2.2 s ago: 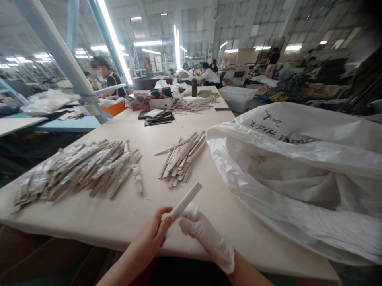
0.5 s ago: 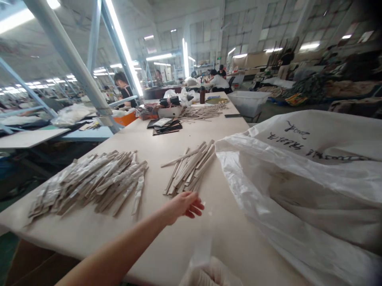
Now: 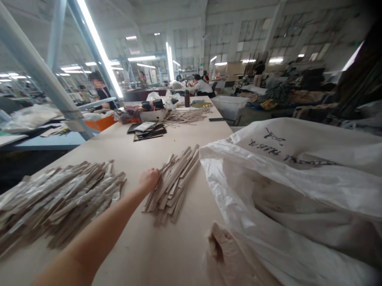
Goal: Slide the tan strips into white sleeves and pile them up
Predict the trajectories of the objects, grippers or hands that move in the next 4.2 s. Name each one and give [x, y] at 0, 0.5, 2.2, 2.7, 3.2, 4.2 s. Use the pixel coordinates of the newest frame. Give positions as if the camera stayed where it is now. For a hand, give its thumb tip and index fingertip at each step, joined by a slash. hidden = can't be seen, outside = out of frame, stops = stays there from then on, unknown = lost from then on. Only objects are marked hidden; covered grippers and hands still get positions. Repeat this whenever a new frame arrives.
large white plastic bag: [298, 199] [298, 199] [298, 199] [342, 209] [355, 218] [344, 211]
tan strip: [162, 169] [182, 262] hidden hidden hidden hidden
white sleeve: [207, 258] [216, 249] hidden hidden hidden hidden
left hand: [161, 173]/[160, 171] outside unknown
right hand: [213, 227]/[209, 239] [220, 224]/[210, 228] outside/[165, 273] [365, 187]/[349, 186] outside [313, 228]/[289, 235]

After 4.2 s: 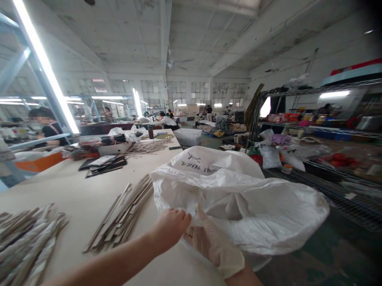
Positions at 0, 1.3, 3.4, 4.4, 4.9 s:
bunch of white sleeves: [192, 218] [177, 237] [143, 269] [141, 277] outside
tan strip: hidden hidden hidden outside [103, 271]
left hand: [181, 224]/[186, 223] [164, 234]/[160, 247] [94, 284]/outside outside outside
right hand: [194, 206]/[187, 216] [176, 235]/[176, 244] [140, 244]/[141, 251] [126, 270]/[129, 270] [123, 264]/[119, 282]

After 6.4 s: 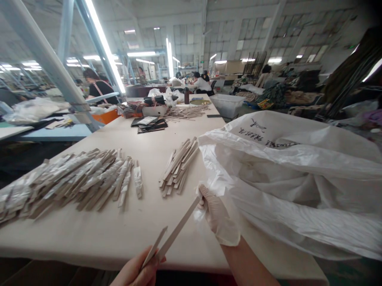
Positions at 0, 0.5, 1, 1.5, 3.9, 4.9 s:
bunch of white sleeves: [207, 199] [207, 200] [204, 200] [185, 229] hidden [188, 217]
bunch of tan strips: hidden hidden [151, 251] [160, 226] [166, 240] [170, 216]
tan strip: [178, 229] [176, 227] [175, 229] [179, 207] [130, 183] [130, 183]
right hand: [201, 186]/[202, 193] [202, 186]/[202, 193] [196, 195]/[199, 205] [183, 208]/[188, 224] unknown

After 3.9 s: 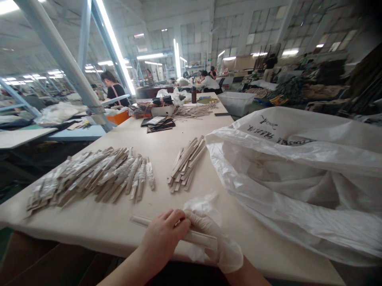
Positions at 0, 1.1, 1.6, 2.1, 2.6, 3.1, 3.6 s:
bunch of white sleeves: hidden [195, 211] [201, 208] [206, 206] [210, 193] [207, 200] [202, 206]
bunch of tan strips: [174, 230] [178, 209] [177, 214] [124, 169] hidden hidden hidden
bunch of tan strips: hidden hidden hidden hidden [185, 153] [158, 150] [180, 200]
left hand: [183, 230]/[188, 228] [163, 224]/[167, 215] [172, 225]/[171, 237] [133, 167]/[132, 169] [186, 154]/[184, 153] [168, 157]/[164, 153] [191, 201]/[185, 202]

